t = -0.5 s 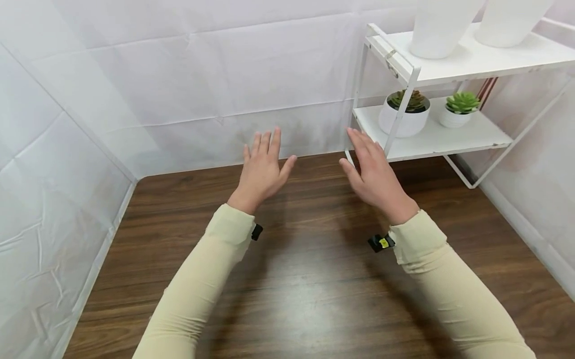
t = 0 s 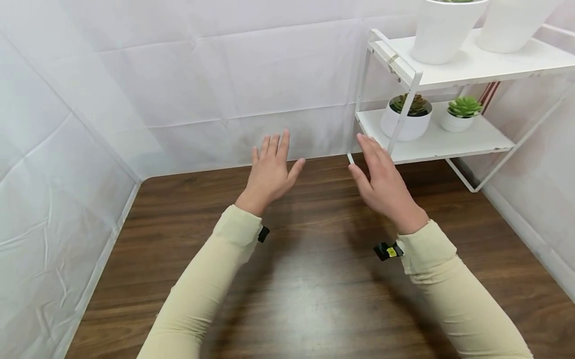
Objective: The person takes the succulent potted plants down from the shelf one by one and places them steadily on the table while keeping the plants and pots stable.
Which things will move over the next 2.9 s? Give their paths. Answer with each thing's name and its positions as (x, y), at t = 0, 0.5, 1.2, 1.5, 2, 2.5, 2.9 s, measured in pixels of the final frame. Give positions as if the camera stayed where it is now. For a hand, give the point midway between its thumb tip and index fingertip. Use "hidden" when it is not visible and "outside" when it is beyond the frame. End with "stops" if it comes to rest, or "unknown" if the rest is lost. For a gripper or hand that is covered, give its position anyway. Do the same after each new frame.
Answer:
left hand: (298, 146) (308, 148) (320, 150) (323, 150) (326, 151) unknown
right hand: (354, 152) (368, 154) (386, 154) (396, 152) (412, 151) (431, 148) (445, 144)

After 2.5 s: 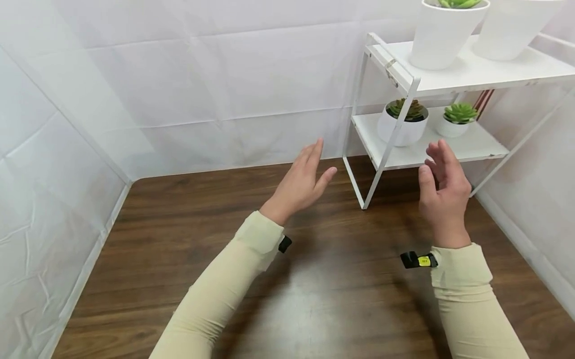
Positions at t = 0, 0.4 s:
right hand: (428, 153) (441, 149)

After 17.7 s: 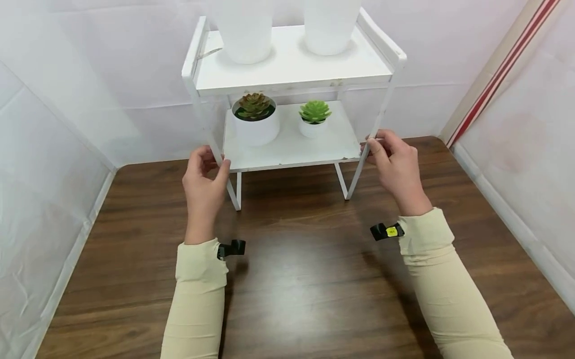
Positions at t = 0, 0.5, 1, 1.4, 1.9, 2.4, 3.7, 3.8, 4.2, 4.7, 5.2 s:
left hand: (227, 156) (240, 156) stops
right hand: (366, 141) (366, 142) (366, 141) (367, 142) (367, 140) (366, 141) (370, 149) (369, 150) (362, 149) (347, 154) (339, 154)

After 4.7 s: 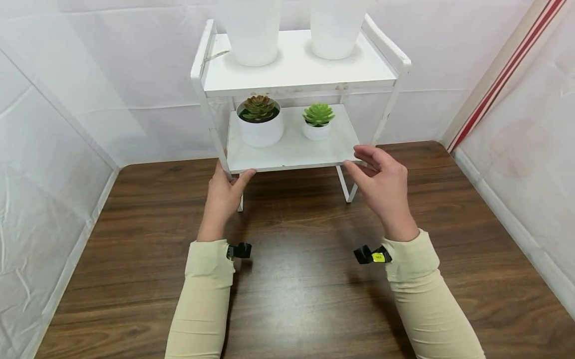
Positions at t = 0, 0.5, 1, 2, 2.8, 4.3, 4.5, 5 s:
right hand: (350, 157) (343, 157) (341, 154) (339, 147) (333, 143) (327, 137) stops

